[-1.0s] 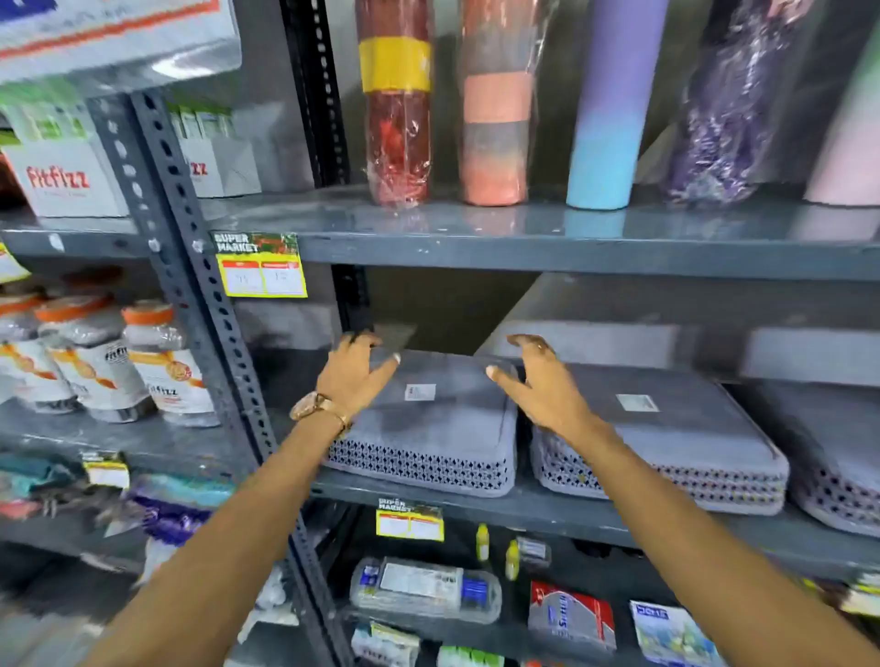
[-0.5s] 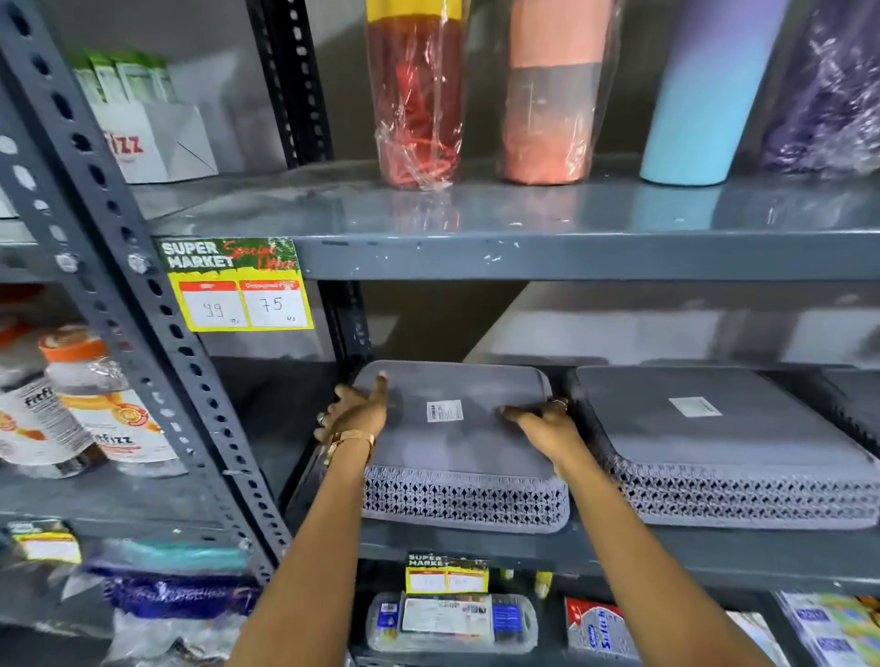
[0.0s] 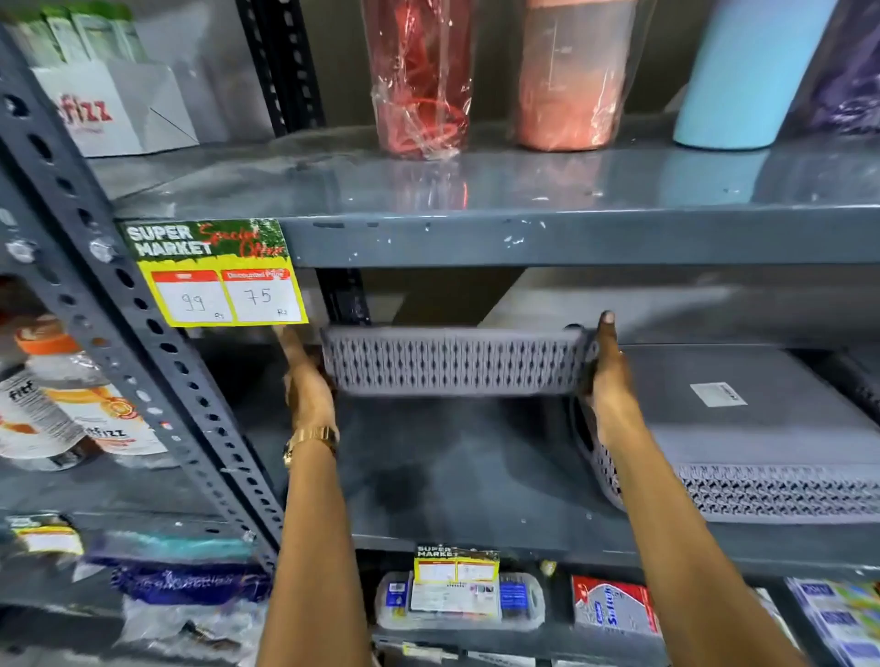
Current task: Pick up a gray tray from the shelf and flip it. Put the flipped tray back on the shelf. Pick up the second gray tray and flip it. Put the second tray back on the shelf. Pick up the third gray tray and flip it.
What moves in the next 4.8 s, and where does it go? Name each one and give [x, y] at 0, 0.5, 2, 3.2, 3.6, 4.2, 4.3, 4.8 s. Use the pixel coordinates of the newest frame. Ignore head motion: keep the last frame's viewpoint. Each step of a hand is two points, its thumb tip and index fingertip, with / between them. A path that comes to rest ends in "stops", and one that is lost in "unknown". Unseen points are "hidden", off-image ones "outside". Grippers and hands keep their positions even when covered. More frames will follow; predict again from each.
gray perforated plastic tray: [458, 360] [455, 429] [382, 423] stops
gray perforated plastic tray: [743, 426] [743, 426] [775, 371] [741, 437] stops
gray perforated plastic tray: [861, 378] [861, 378] [861, 378] outside outside outside outside outside
left hand: [277, 321]/[310, 343] [374, 409]/[320, 420] [644, 343]/[624, 349] outside outside outside outside outside
right hand: [605, 302]/[577, 343] [564, 436]/[571, 443] outside outside outside outside outside outside

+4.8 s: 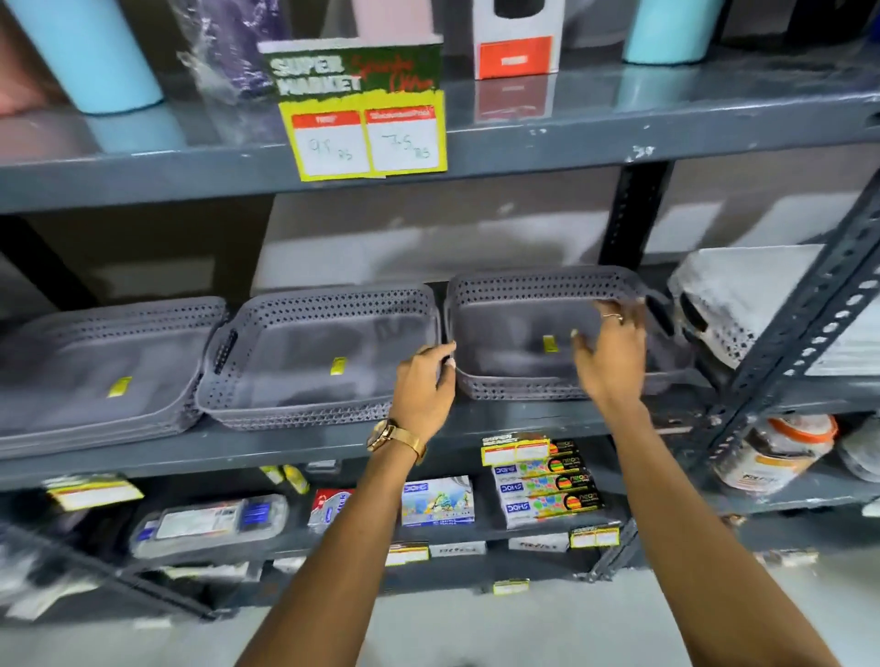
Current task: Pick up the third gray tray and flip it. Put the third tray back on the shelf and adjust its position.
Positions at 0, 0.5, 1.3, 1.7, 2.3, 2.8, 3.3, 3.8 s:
gray perforated plastic tray: [104, 378] [104, 378] [149, 357] [136, 388] [126, 394] [130, 390] stops
gray perforated plastic tray: [327, 358] [334, 357] [333, 325] [325, 357] [327, 370] stops
gray perforated plastic tray: [557, 334] [549, 335] [523, 307] [531, 339] [541, 351] stops
left hand: [447, 364]/[452, 346] [235, 388]/[202, 358] [224, 345]/[222, 332] [204, 383]/[206, 366] [202, 395]/[199, 377] [200, 394]/[200, 379] [198, 396]/[197, 377] [201, 396]/[195, 373]
right hand: [574, 335]/[596, 311] [428, 360]/[450, 353] [431, 326]/[444, 310] [431, 362]/[452, 351] [434, 375]/[453, 364] [436, 373]/[458, 374] [433, 375]/[455, 380] [434, 374]/[455, 372]

